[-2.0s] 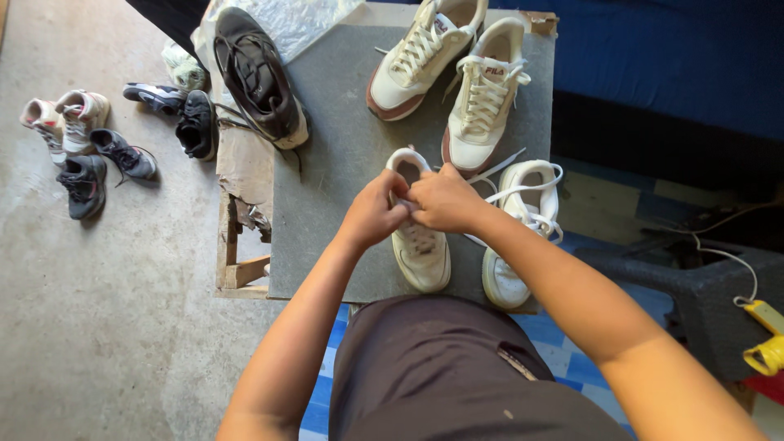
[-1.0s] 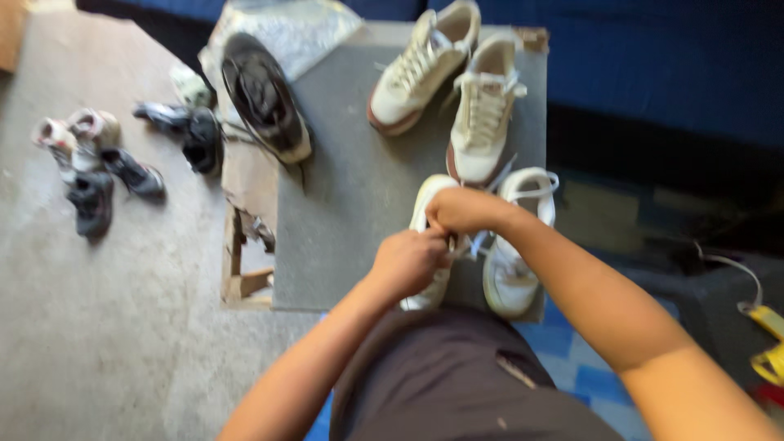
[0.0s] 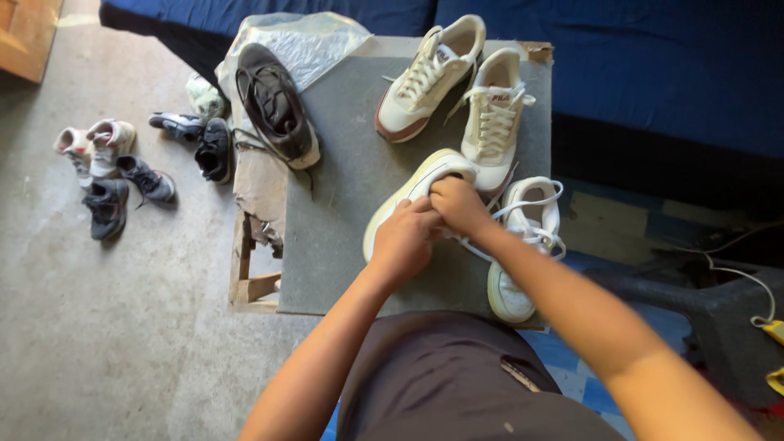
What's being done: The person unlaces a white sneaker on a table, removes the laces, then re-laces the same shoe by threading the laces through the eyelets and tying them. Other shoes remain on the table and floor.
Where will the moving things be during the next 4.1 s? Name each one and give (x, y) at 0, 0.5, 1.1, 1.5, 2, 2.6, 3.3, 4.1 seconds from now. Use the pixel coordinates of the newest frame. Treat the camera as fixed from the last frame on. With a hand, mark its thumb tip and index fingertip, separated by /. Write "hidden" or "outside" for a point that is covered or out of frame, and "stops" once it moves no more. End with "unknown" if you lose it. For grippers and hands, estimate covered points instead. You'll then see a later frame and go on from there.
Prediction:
white low-top sneaker: (414, 202) (413, 230) (415, 228) (415, 242) (412, 246) (410, 242) (410, 242) (410, 249)
white shoelace: (470, 246) (438, 217) (449, 219) (451, 235) (451, 233) (572, 276) (453, 307) (413, 243)
left hand: (435, 232)/(445, 227) (428, 203)/(420, 208) (434, 200)/(424, 208) (436, 227)/(423, 238) (428, 234)/(426, 232) (539, 293)/(546, 267) (385, 234)/(392, 225) (399, 227)/(411, 217)
right hand: (430, 193)/(432, 197) (441, 239)/(444, 222) (469, 222)/(457, 203) (448, 213)/(438, 204) (471, 229)/(457, 209) (775, 321)/(737, 323) (518, 265)/(512, 266) (420, 225)/(424, 224)

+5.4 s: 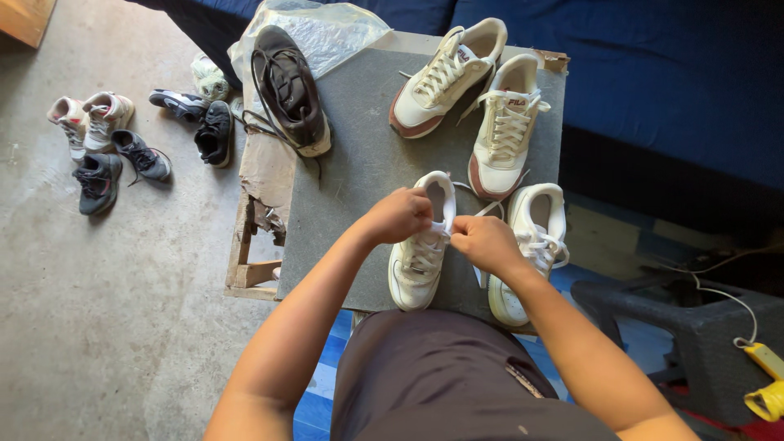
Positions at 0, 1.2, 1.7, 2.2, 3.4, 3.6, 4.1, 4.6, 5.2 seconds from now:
white shoelace: (439, 233) (452, 227) (448, 227) (454, 227) (444, 248) (443, 245) (437, 247) (446, 249) (444, 251)
left hand: (428, 222)/(427, 222) (430, 211)/(428, 212) (430, 209)/(431, 210) (434, 229)/(435, 214) (429, 199)/(431, 201) (428, 198)/(431, 199) (423, 206)/(429, 201) (456, 213)/(464, 212) (420, 207)/(413, 205)
right hand: (456, 237)/(454, 238) (459, 221)/(458, 217) (453, 219)/(453, 219) (458, 207)/(455, 203) (452, 235)/(456, 232) (465, 211)/(459, 208) (437, 220)/(444, 216) (448, 249)/(454, 244) (429, 222)/(431, 217)

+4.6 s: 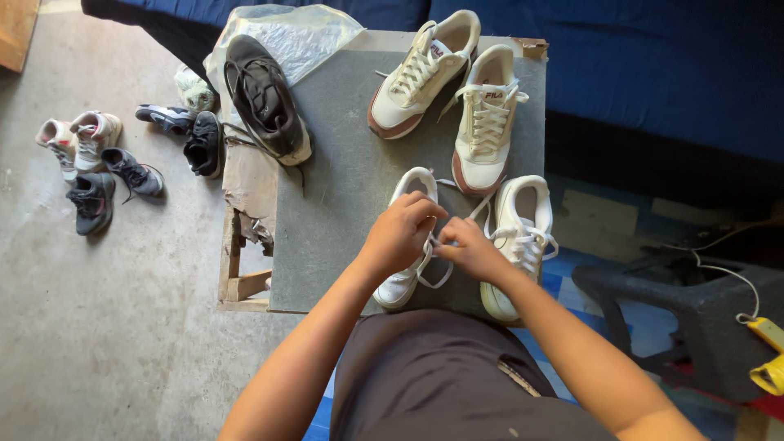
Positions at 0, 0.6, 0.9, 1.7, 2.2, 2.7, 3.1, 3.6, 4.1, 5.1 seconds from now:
white low-top sneaker: (405, 240) (406, 238) (404, 232) (400, 208) stops
white shoelace: (431, 254) (429, 255) (428, 270) (405, 224) (408, 218) (409, 216) (409, 215) (408, 222) (404, 218) (396, 207)
left hand: (435, 218)/(443, 216) (400, 213)/(394, 212) (427, 247)/(402, 237) (409, 223)/(403, 224) (408, 218)/(404, 218) (415, 212)/(408, 219) (411, 219)/(408, 221) (407, 216)/(404, 219) (412, 228)/(404, 227) (410, 228)/(409, 228)
right hand: (435, 251)/(442, 246) (412, 227)/(415, 222) (416, 222)/(423, 238) (433, 200)/(426, 206) (436, 192)/(429, 202) (435, 194)/(430, 201) (432, 198)/(428, 207) (417, 204)/(424, 215) (424, 203)/(422, 216) (430, 209)/(418, 200)

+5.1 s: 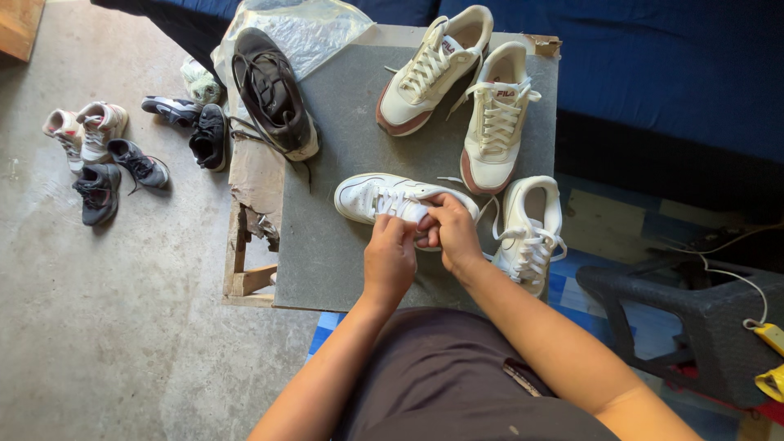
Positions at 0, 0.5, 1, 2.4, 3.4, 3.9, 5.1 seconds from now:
white low-top sneaker: (404, 206) (406, 205) (404, 204) (405, 208) (408, 206) (424, 238) (433, 245)
white shoelace: (398, 206) (401, 203) (398, 204) (413, 222) (421, 176) (340, 151) (438, 249)
left hand: (413, 228)/(412, 228) (419, 222)/(415, 222) (416, 223)/(411, 221) (420, 216)/(418, 206) (398, 95)/(416, 94) (214, 38)/(236, 47) (451, 226)/(453, 223)
right hand: (433, 208)/(421, 198) (425, 208)/(424, 194) (422, 209)/(423, 200) (431, 205)/(424, 207) (435, 195)/(439, 197) (435, 248)/(447, 227) (444, 283)/(448, 273)

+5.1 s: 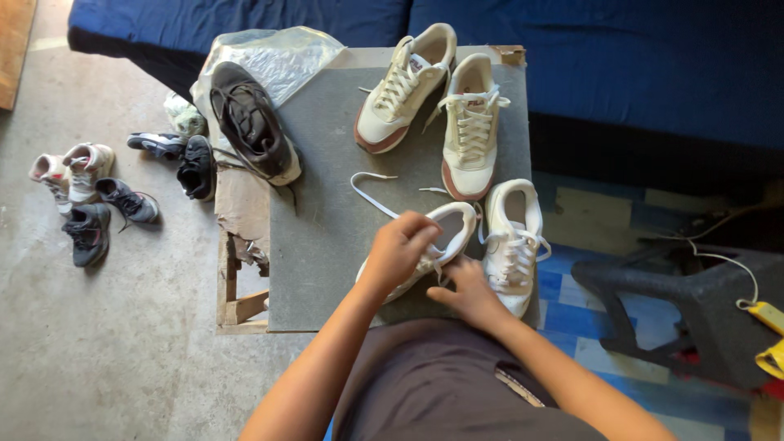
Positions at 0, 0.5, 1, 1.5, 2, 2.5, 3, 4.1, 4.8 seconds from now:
white shoelace: (424, 255) (488, 245) (403, 237) (436, 263) (440, 250) (438, 245) (436, 247) (426, 244) (425, 252)
left hand: (433, 231)/(435, 228) (435, 254)/(425, 253) (371, 178)/(388, 176) (453, 244)/(452, 243) (430, 239)/(434, 241) (437, 241)/(431, 240) (431, 238)/(432, 240) stops
right hand: (433, 287)/(437, 276) (605, 273)/(593, 283) (454, 264)/(445, 253) (445, 260)/(451, 237) (447, 267)/(448, 248) (443, 247)/(448, 244) (442, 255)/(443, 245) (445, 245)/(445, 238) (431, 256)/(442, 262)

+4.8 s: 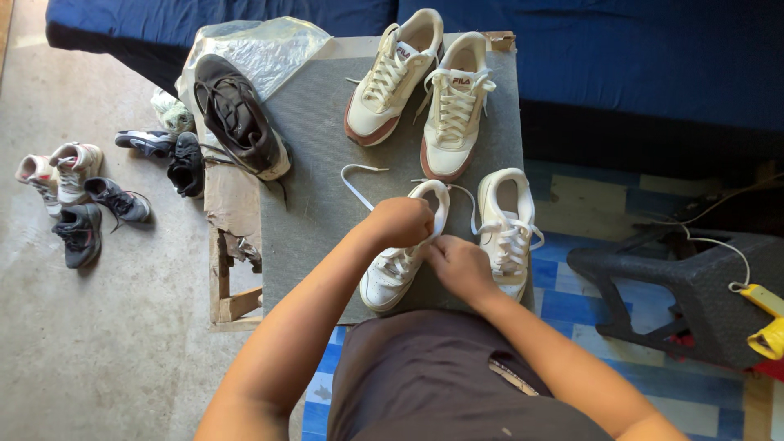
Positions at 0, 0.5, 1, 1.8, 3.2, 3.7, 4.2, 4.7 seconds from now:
white low-top sneaker: (404, 247) (407, 253) (414, 253) (399, 259) (397, 284) (396, 264) (384, 264) (379, 264)
white shoelace: (418, 247) (455, 256) (537, 249) (406, 271) (377, 235) (393, 221) (302, 248) (391, 229)
left hand: (424, 233)/(426, 234) (442, 214)/(426, 223) (441, 221)/(428, 227) (429, 258)/(410, 253) (363, 178)/(362, 165) (364, 122)/(363, 131) (210, 155)/(209, 167) (387, 226)/(387, 217)
right hand: (424, 252)/(435, 257) (531, 263)/(534, 293) outside/(768, 313) (412, 227)/(403, 220) (408, 265)/(393, 253) (416, 242)/(406, 232) (419, 246)/(401, 238) (408, 243)/(400, 237)

